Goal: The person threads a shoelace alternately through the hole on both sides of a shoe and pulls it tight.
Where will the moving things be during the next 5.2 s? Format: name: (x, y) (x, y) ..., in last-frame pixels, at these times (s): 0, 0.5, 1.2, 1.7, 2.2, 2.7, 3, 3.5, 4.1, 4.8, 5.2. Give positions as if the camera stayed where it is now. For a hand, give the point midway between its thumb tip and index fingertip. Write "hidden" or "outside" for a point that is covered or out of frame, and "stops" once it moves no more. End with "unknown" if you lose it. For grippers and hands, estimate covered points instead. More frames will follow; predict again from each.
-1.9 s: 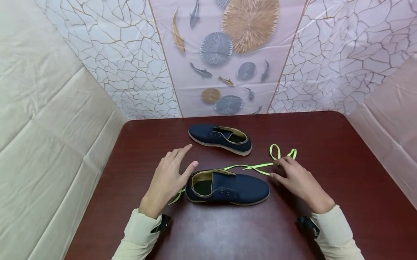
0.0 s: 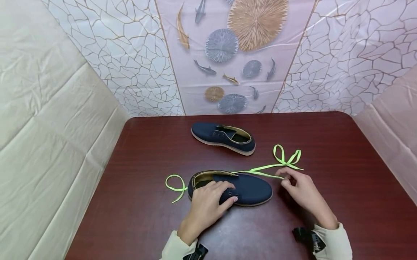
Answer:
neon green shoelace: (237, 172) (245, 173) (239, 172) (240, 172) (237, 172) (237, 172) (237, 173) (255, 176) (275, 189) (279, 196) (275, 196)
left hand: (240, 192) (241, 192) (241, 192) (240, 192) (240, 191) (241, 191) (240, 191) (240, 191) (239, 190) (236, 190) (233, 188)
right hand: (284, 177) (280, 180) (257, 200) (251, 200) (256, 199) (266, 204) (269, 204) (315, 197) (302, 201) (243, 201) (239, 201)

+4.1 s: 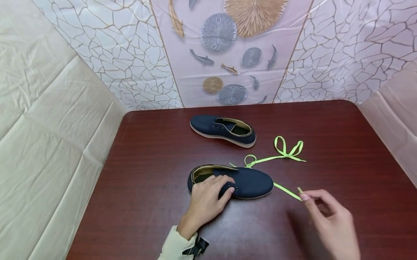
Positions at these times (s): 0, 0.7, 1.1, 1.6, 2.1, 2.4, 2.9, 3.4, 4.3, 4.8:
left hand: (239, 185) (236, 185) (233, 183) (231, 183) (233, 184) (233, 184) (234, 184) (234, 187) (232, 178) (235, 181)
right hand: (304, 196) (243, 196) (239, 196) (234, 197) (236, 197) (236, 196) (237, 196) (237, 194) stops

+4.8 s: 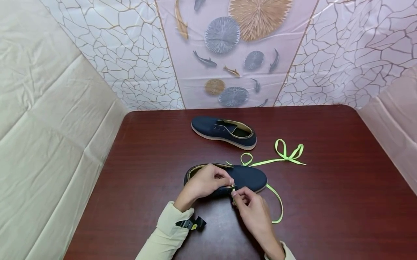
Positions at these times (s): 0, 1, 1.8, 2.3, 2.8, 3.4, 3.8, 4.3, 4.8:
neon green shoelace: (275, 192) (250, 209) (242, 205) (240, 198) (239, 197) stops
left hand: (237, 182) (234, 164) (233, 137) (233, 135) (237, 149) (238, 155) (231, 157) (233, 165) (232, 160)
right hand: (237, 193) (239, 179) (234, 174) (234, 170) (235, 160) (242, 168) (242, 173) (241, 178) (239, 175)

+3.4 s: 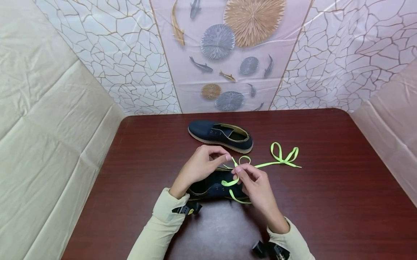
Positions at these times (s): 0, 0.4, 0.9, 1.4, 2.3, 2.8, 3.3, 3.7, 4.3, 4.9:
left hand: (234, 158) (228, 160) (229, 168) (228, 163) (228, 162) (228, 161) (229, 165) (230, 164) (224, 147) (213, 138)
right hand: (238, 171) (239, 176) (237, 181) (235, 177) (233, 175) (232, 173) (231, 174) stops

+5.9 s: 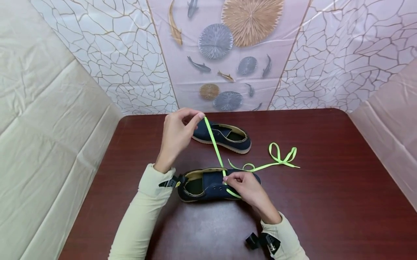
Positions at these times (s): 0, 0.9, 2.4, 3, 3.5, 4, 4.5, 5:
left hand: (208, 116) (215, 100) (202, 102) (200, 92) (197, 86) (211, 102) (219, 129) (224, 157)
right hand: (227, 181) (229, 183) (247, 205) (248, 216) (245, 188) (240, 159) (230, 148) (226, 159)

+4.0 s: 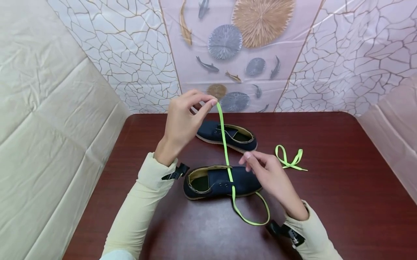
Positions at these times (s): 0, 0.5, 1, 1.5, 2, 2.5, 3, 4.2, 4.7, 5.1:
neon green shoelace: (234, 191) (234, 191) (234, 190) (234, 190) (233, 190) (233, 190) (233, 189) (231, 178) (232, 178) (228, 178)
left hand: (221, 102) (227, 129) (231, 157) (234, 164) (228, 168) (227, 178) (228, 183) stops
right hand: (247, 159) (237, 148) (232, 159) (234, 162) (235, 161) (235, 168) (236, 178) (233, 189) stops

